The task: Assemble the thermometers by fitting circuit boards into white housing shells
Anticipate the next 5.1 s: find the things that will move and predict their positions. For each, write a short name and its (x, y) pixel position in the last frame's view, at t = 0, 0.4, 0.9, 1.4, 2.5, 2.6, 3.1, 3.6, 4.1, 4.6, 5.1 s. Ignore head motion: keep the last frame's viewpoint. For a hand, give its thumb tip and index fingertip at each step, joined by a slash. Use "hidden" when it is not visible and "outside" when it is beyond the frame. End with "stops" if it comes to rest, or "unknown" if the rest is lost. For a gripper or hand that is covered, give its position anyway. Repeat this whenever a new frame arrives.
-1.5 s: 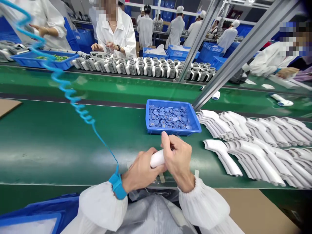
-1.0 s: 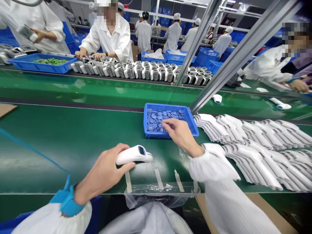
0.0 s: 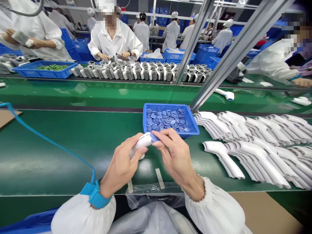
white thermometer with blue display: (142, 144) (149, 149) (147, 164) (141, 161) (131, 85) stops
small blue oval cap: (154, 137) (156, 157) (158, 179) hidden hidden hidden hidden hidden hidden hidden hidden
left hand: (145, 148)/(146, 136) (149, 153)/(150, 148) (142, 143)/(137, 156) (133, 135)/(133, 150) unknown
right hand: (156, 140)/(149, 133) (156, 148)/(150, 146) (146, 166)/(145, 165) (139, 167)/(138, 172) (185, 148)/(184, 147) (185, 144)/(181, 145) (189, 126)/(187, 124) (165, 83)/(163, 79) (185, 79)/(187, 72) (187, 87)/(197, 71) (191, 85)/(199, 71)

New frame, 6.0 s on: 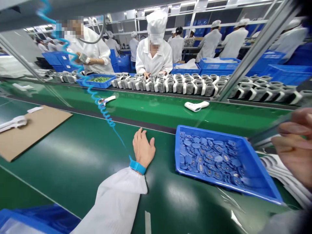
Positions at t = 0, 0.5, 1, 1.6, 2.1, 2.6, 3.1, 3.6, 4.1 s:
white thermometer body with circuit board: (106, 101) (106, 101) (125, 102) outside outside outside outside outside outside

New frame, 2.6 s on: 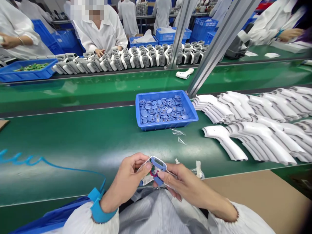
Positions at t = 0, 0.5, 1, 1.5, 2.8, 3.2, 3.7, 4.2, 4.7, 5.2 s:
white thermometer body with circuit board: (156, 169) (156, 168) (158, 173) (157, 175) (154, 158) (156, 159) (158, 163) (155, 162) (155, 163) (149, 165)
white housing shell: (224, 138) (224, 138) (224, 138) (224, 138) (224, 138) (224, 138) (219, 134) (158, 169) (153, 168) (149, 167)
left hand: (153, 163)/(156, 164) (151, 168)/(154, 165) (154, 174)/(155, 172) (158, 174)/(158, 177) (148, 156)/(150, 154) (157, 164)/(155, 156) (156, 160)/(157, 160) (159, 167)/(157, 158) (163, 170)/(155, 165) (160, 168)/(161, 163)
right hand: (159, 172)/(155, 182) (156, 166)/(159, 185) (158, 174)/(162, 192) (168, 173)/(164, 168) (182, 150)/(181, 157) (216, 146)/(221, 140) (218, 144)/(223, 138) (163, 168)/(163, 156) (159, 159)/(156, 155) (153, 138)/(159, 157)

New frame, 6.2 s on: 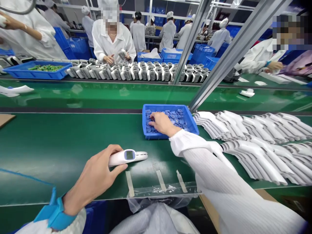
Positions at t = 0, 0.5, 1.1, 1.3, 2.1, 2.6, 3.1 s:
white thermometer body with circuit board: (127, 157) (125, 150) (145, 151) (148, 153) (151, 167) (141, 168) (140, 169)
white housing shell: (124, 161) (126, 152) (145, 153) (147, 154) (149, 168) (139, 170) (144, 173)
small blue oval cap: hidden hidden (156, 144) (155, 147) (161, 176) (163, 177) (164, 178)
left hand: (126, 162)/(124, 152) (132, 150)/(130, 147) (148, 154)/(149, 142) (148, 156)/(150, 144) (140, 150)/(137, 161) (132, 138)/(128, 154) (145, 171)/(143, 159)
right hand: (150, 123)/(151, 120) (156, 124)/(151, 121) (152, 147)/(153, 141) (152, 150)/(150, 143) (150, 164)/(149, 167) (136, 172)/(136, 174) (147, 178)/(142, 173)

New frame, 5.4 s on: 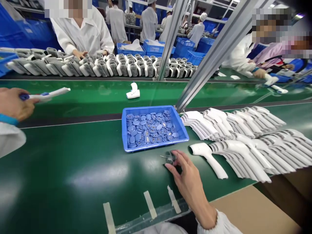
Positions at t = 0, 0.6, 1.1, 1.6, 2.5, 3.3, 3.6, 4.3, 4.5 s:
white thermometer body with circuit board: hidden (131, 208) (138, 215) (138, 212) (140, 213) (137, 213) (139, 211) (135, 214) (139, 211)
white housing shell: (209, 156) (209, 156) (209, 156) (209, 156) (209, 156) (209, 156) (206, 154) (150, 204) (141, 200)
right hand: (170, 161)/(171, 153) (144, 206)/(140, 225) (150, 215)/(148, 230) (150, 216)/(149, 230) (154, 214)/(156, 224) (177, 173)/(179, 170) (209, 162)/(214, 158) (168, 204)/(159, 191) (151, 201)/(148, 185)

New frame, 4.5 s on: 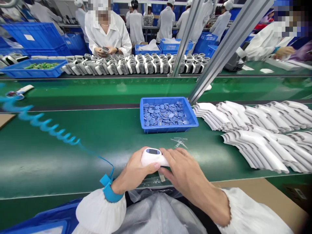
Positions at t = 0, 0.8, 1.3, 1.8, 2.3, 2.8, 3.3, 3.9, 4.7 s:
white thermometer body with circuit board: (154, 155) (156, 160) (149, 164) (146, 155) (126, 148) (128, 140) (139, 140) (142, 144) (142, 157)
white housing shell: (154, 161) (151, 164) (143, 167) (137, 161) (119, 151) (127, 140) (136, 139) (143, 145) (143, 156)
small blue oval cap: hidden hidden hidden hidden hidden hidden (151, 127) (155, 138) (163, 169)
left hand: (161, 163)/(158, 154) (160, 171)/(154, 165) (153, 166)/(154, 165) (154, 161)/(150, 159) (126, 154)/(125, 146) (130, 144)/(128, 142) (142, 142)/(142, 137) (147, 145)/(148, 138) (137, 145)/(137, 149)
right hand: (161, 163)/(160, 153) (160, 165)/(155, 158) (146, 138)/(151, 156) (150, 130)/(152, 147) (153, 117)/(152, 118) (146, 119)/(146, 117) (152, 125)/(148, 122) (148, 140)/(143, 133) (151, 153)/(146, 167)

